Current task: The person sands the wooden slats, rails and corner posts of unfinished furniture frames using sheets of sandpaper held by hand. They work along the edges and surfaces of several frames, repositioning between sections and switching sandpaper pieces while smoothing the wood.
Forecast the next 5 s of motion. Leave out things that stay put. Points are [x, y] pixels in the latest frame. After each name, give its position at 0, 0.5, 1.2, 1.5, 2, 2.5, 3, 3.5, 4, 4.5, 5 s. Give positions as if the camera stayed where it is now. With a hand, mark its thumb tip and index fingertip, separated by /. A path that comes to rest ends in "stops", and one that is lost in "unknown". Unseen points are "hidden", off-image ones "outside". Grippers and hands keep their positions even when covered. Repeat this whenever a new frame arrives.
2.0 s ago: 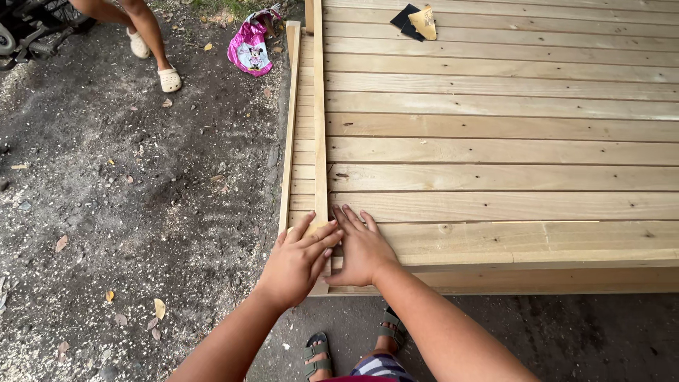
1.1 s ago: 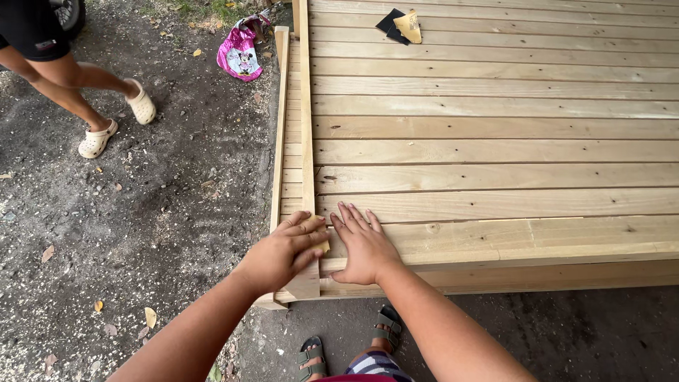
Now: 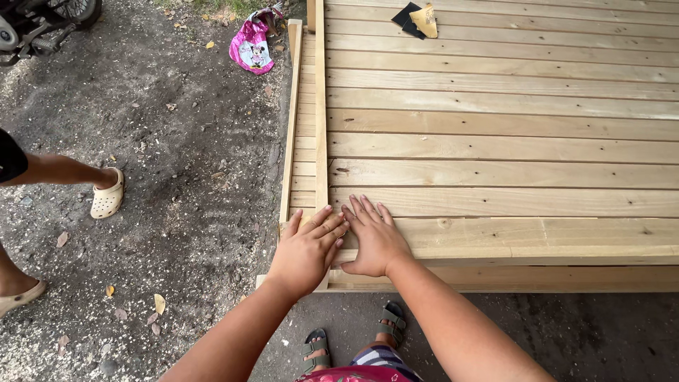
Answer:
sandpaper sheet, dark grey with tan backing: [312, 225] [320, 185] [309, 216] [368, 192] [333, 232] [347, 178] [343, 215] [341, 156] [339, 208] [331, 157] [329, 134]
left hand: [334, 248]/[344, 225] [329, 195]/[332, 183] [297, 185]/[309, 208] [274, 181]/[288, 200] [316, 290]/[306, 257] [325, 293]/[315, 263] [294, 280]/[307, 248] [307, 240]/[308, 250] [314, 217]/[316, 236] [327, 161]/[326, 179] [326, 138]/[323, 157]
right hand: [343, 270]/[346, 207] [344, 272]/[348, 209] [316, 217]/[316, 168] [358, 175]/[376, 152] [326, 236]/[361, 207] [337, 179]/[361, 158] [335, 216]/[358, 212] [331, 156]/[353, 149] [343, 208]/[353, 215] [334, 160]/[341, 167] [332, 137]/[339, 142]

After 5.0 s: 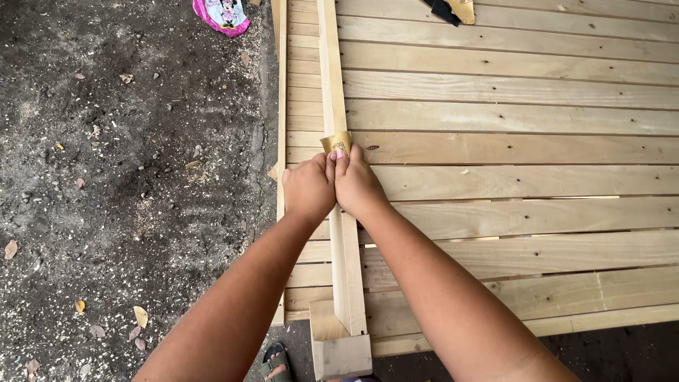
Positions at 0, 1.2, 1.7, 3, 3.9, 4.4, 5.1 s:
sandpaper sheet, dark grey with tan backing: [337, 145] [338, 151] [327, 93] [336, 163] [328, 104] [346, 211] [336, 144]
left hand: [335, 154]/[330, 173] [338, 157]/[328, 179] [328, 99]/[318, 125] [339, 170]/[328, 192] [331, 109]/[322, 134] [346, 224]/[337, 242] [338, 152]/[332, 177]
right hand: [341, 150]/[347, 151] [341, 172]/[353, 179] [331, 114]/[339, 85] [339, 190]/[350, 154] [330, 126]/[342, 93] [349, 240]/[360, 202] [341, 168]/[352, 136]

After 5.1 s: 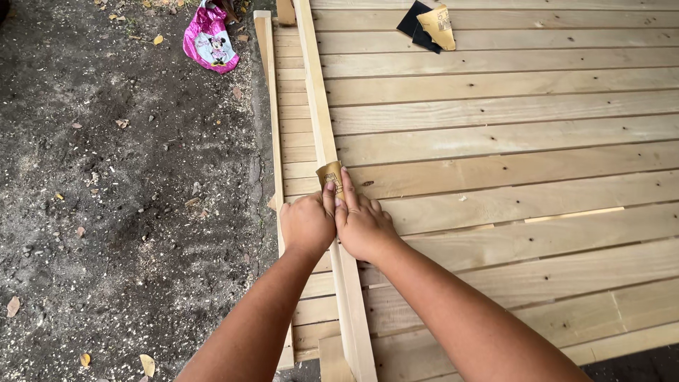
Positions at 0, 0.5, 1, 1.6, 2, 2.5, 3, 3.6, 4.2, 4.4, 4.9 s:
sandpaper sheet, dark grey with tan backing: [331, 178] [316, 116] [332, 186] [350, 247] [327, 158] [320, 121] [341, 211] [353, 262] [323, 137] [317, 110] [329, 158]
left hand: [334, 187]/[330, 211] [318, 120]/[312, 148] [335, 196]/[326, 216] [350, 262]/[340, 282] [332, 165]/[322, 189] [321, 128]/[311, 154] [341, 228]/[331, 248] [352, 282]/[337, 302] [324, 143]/[311, 174] [319, 113]/[308, 143] [330, 170]/[319, 196]
right hand: [338, 202]/[347, 168] [321, 136]/[329, 106] [338, 211]/[349, 176] [356, 276]/[365, 238] [333, 180]/[342, 150] [324, 143]/[333, 115] [346, 239]/[355, 204] [359, 299]/[369, 255] [327, 161]/[336, 134] [323, 136]/[331, 109] [334, 187]/[343, 156]

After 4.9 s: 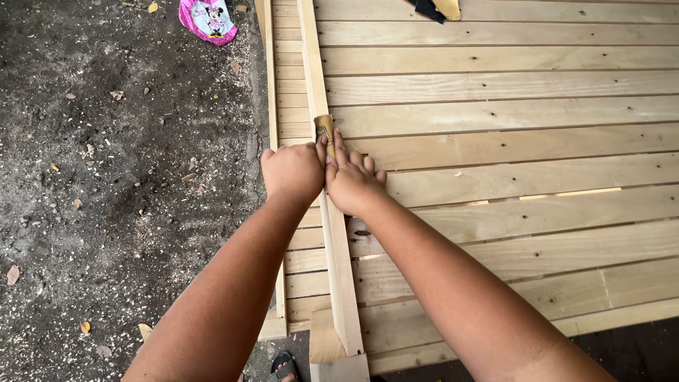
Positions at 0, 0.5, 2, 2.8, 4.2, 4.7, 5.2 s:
sandpaper sheet, dark grey with tan backing: [325, 132] [343, 222] [321, 178] [330, 239] [302, 164] [345, 332] [353, 334]
left hand: [325, 144]/[313, 170] [343, 243]/[327, 261] [337, 175]/[292, 155] [345, 245]/[304, 217] [338, 177]/[272, 129] [344, 354]/[363, 318] [354, 350]/[376, 315]
right hand: [329, 161]/[339, 130] [347, 259]/[358, 221] [372, 283]/[384, 258] [372, 286]/[386, 261] [376, 275]/[392, 250] [379, 267]/[395, 244] [393, 268]/[400, 242]

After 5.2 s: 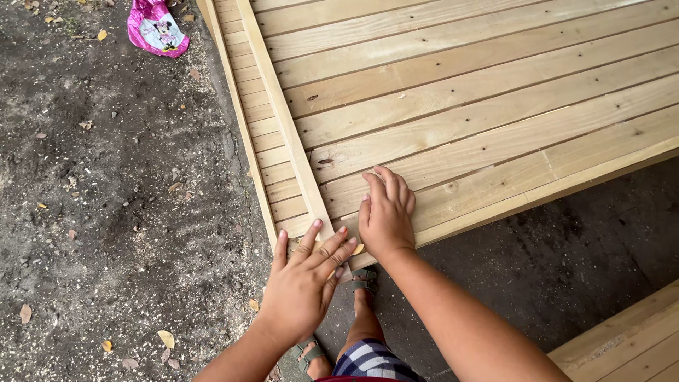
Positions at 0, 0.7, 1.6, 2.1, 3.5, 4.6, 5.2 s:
sandpaper sheet, dark grey with tan backing: [337, 255] [327, 226] [312, 251] [324, 259] [329, 237] [342, 228] [347, 237]
left hand: [341, 268]/[354, 235] [344, 245]/[353, 218] [317, 249]/[320, 269] [325, 260]/[314, 284] [324, 250]/[345, 247] [336, 235]/[345, 252] [333, 244]/[344, 251]
right hand: [367, 200]/[367, 176] [385, 198]/[379, 170] [378, 204]/[374, 179] [376, 212]/[379, 186] [357, 249]/[365, 218] [367, 242]/[376, 217] [384, 269]/[423, 262]

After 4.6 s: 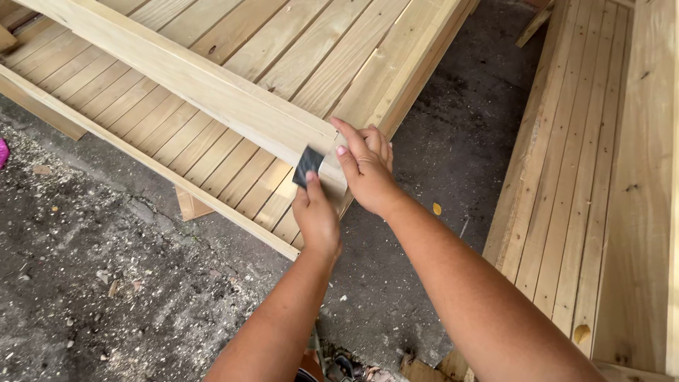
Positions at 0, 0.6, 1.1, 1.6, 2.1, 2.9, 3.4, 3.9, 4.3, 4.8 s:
sandpaper sheet, dark grey with tan backing: [309, 168] [320, 159] [325, 199] [321, 190] [361, 228] [372, 166] [360, 183] [355, 205] [380, 161] [402, 121]
left hand: [308, 175]/[325, 187] [314, 171]/[326, 176] [328, 205]/[336, 221] [316, 192]/[324, 191] [334, 190]/[343, 188] [332, 192]/[326, 173] [329, 191]/[324, 174] [332, 190]/[327, 173] stops
right hand: [340, 150]/[332, 123] [368, 158]/[390, 138] [371, 190]/[383, 160] [369, 184]/[386, 150] [374, 229]/[397, 190] [355, 160]/[387, 155] [344, 174]/[385, 172] [347, 201]/[382, 189] [383, 168]/[414, 148] [403, 129]/[445, 105]

